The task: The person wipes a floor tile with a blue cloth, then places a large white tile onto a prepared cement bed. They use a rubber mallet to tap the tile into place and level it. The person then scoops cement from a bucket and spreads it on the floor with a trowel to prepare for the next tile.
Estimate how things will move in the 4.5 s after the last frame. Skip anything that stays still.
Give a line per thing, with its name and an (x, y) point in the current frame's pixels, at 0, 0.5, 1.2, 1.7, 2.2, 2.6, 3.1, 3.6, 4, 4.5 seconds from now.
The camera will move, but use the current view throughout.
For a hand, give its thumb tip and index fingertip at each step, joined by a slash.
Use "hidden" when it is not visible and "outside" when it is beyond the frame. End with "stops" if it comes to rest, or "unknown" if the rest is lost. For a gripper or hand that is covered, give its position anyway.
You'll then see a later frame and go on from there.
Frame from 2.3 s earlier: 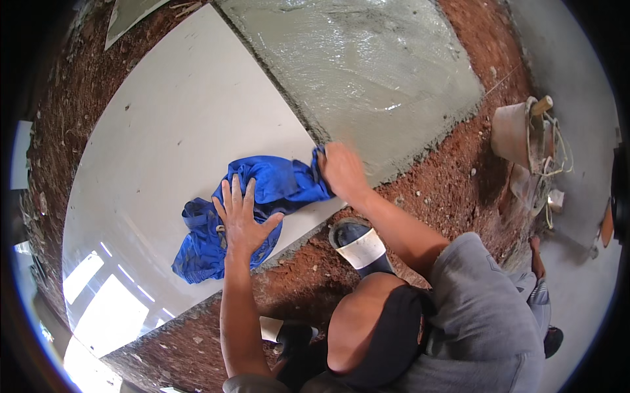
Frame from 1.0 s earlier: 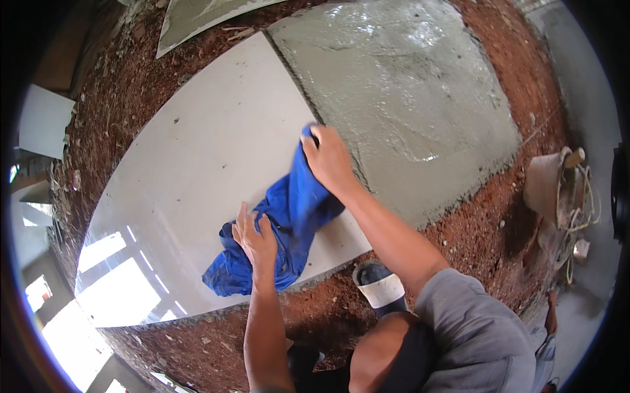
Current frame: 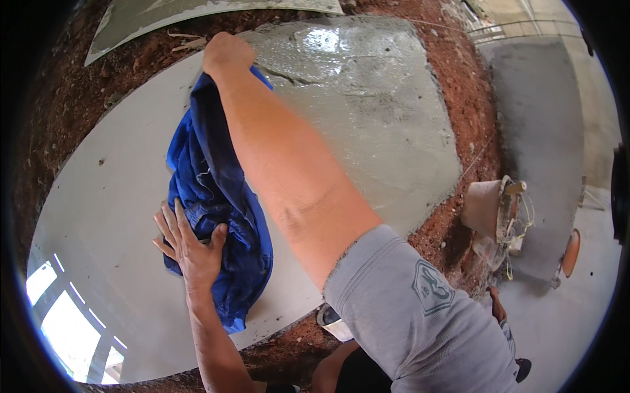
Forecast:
blue cloth: (219, 196) (232, 217) (279, 280) (261, 299) (96, 310) (137, 298) stops
left hand: (220, 226)/(174, 202) (232, 231)/(186, 203) (272, 290)/(243, 261) (217, 283)/(206, 270) (75, 333)/(77, 312) (155, 370)/(131, 354) unknown
right hand: (216, 50)/(219, 50) (249, 117)/(247, 118) (327, 264)/(327, 263) (309, 311)/(310, 302) (142, 358)/(140, 340) (362, 357)/(353, 333) outside (485, 369)/(478, 377) (525, 327)/(522, 335) (543, 288)/(541, 298)

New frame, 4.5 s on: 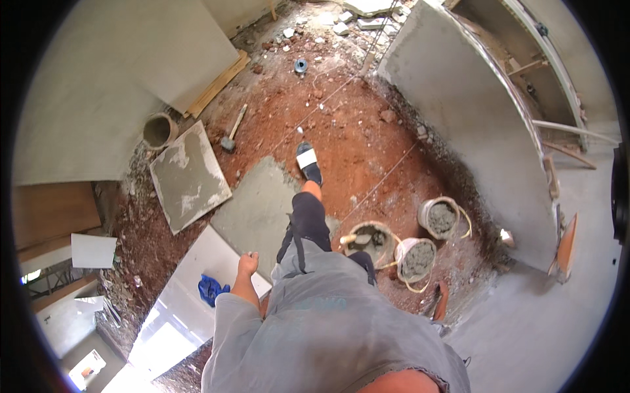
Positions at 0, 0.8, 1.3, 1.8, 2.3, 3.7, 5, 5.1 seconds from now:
large white tile with cement-coated back: (189, 177) (189, 177) (189, 177) (189, 177) (189, 177) (194, 181) (193, 148) (181, 145)
left hand: (256, 254)/(251, 254) (241, 171)/(241, 178) (383, 212)/(386, 216) (362, 204)/(364, 205) (346, 168)/(351, 163) (215, 222)/(227, 218) (221, 198)/(219, 207) (224, 212)/(223, 211)
right hand: (395, 310)/(393, 317) (417, 189)/(417, 198) (398, 28)/(403, 32) (298, 62)/(302, 62) (232, 79)/(239, 75) (177, 133)/(184, 124) (215, 79)/(217, 75) (217, 76)/(220, 70)

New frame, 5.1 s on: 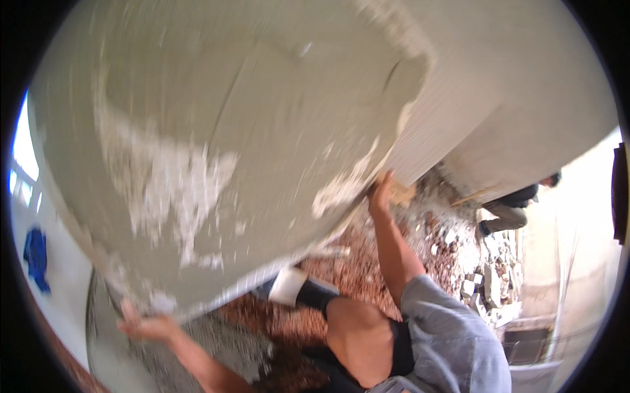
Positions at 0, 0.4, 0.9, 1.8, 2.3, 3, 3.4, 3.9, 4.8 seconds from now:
large white tile with cement-coated back: (231, 138) (215, 90) (217, 102) (253, 119) (240, 125) (348, 125) (361, 142) (387, 132) (441, 276)
left hand: (118, 312)/(124, 295) (123, 320)/(132, 289) (135, 310)/(144, 282) (133, 324)/(145, 290) (120, 272)/(151, 248) (252, 194)/(265, 190) (269, 194)/(275, 194) (306, 252)/(291, 226) (534, 272)/(510, 178)
right hand: (395, 172)/(397, 169) (474, 63)/(468, 68) unknown

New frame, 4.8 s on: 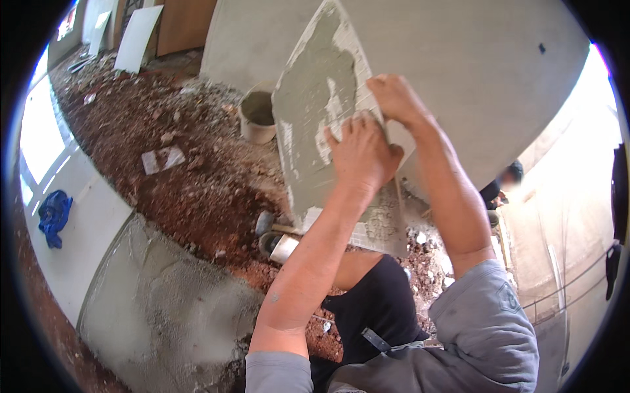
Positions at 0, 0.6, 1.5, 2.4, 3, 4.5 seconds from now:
large white tile with cement-coated back: (335, 138) (321, 135) (217, 172) (171, 299) (172, 319) (169, 323)
left hand: (394, 149)/(364, 117) (321, 175)/(300, 121) (155, 189)/(162, 214) (157, 387)/(168, 385) outside outside
right hand: (370, 80)/(371, 95) (336, 175)/(326, 185) (317, 161)/(315, 173) (245, 224)/(250, 231) (225, 248)/(236, 260) (224, 252)/(236, 263)

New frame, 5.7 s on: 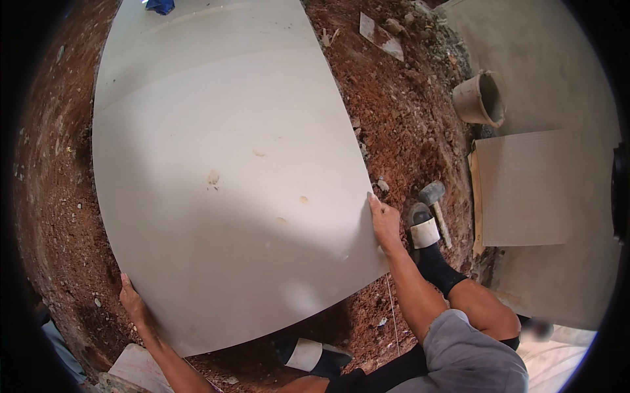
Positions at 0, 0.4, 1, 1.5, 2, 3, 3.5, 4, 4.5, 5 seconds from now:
rubber mallet with wooden handle: (436, 206) (434, 204) (433, 203) (443, 184) (392, 121) (239, 119) (155, 113) (152, 126) (140, 152) (148, 122)
left hand: (121, 273)/(135, 271) (97, 271)/(98, 275) (235, 242)/(202, 213) (262, 221)/(219, 193) (239, 219)/(184, 205) unknown
right hand: (372, 196)/(371, 217) (420, 169)/(419, 179) (441, 229)/(444, 222) (466, 204)/(471, 200) (393, 184)/(387, 180) (270, 196)/(275, 188) (222, 180)/(231, 170) (210, 177)/(224, 171) (195, 176)/(213, 172) (202, 165)/(219, 164)

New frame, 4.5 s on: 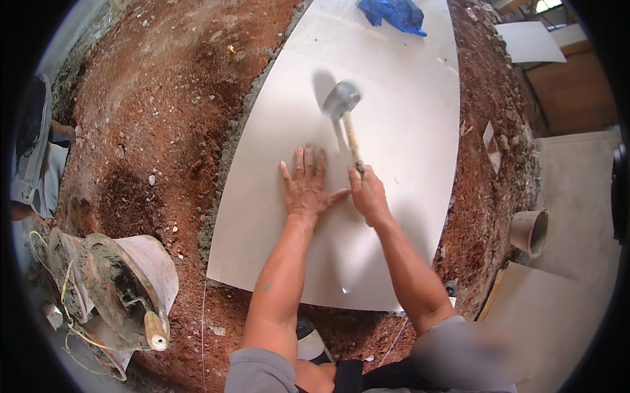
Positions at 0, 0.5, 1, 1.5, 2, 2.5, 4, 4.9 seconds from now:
rubber mallet with wooden handle: (348, 118) (366, 106) (393, 162) (302, 186) (328, 170) (312, 190) (372, 190) (361, 195)
right hand: (358, 163)/(364, 169) (365, 160)/(369, 167) (377, 234)/(372, 232) (331, 241)/(342, 239) (347, 237)/(355, 240) (340, 231)/(349, 230) (394, 239)/(415, 234) (385, 241)/(405, 242)

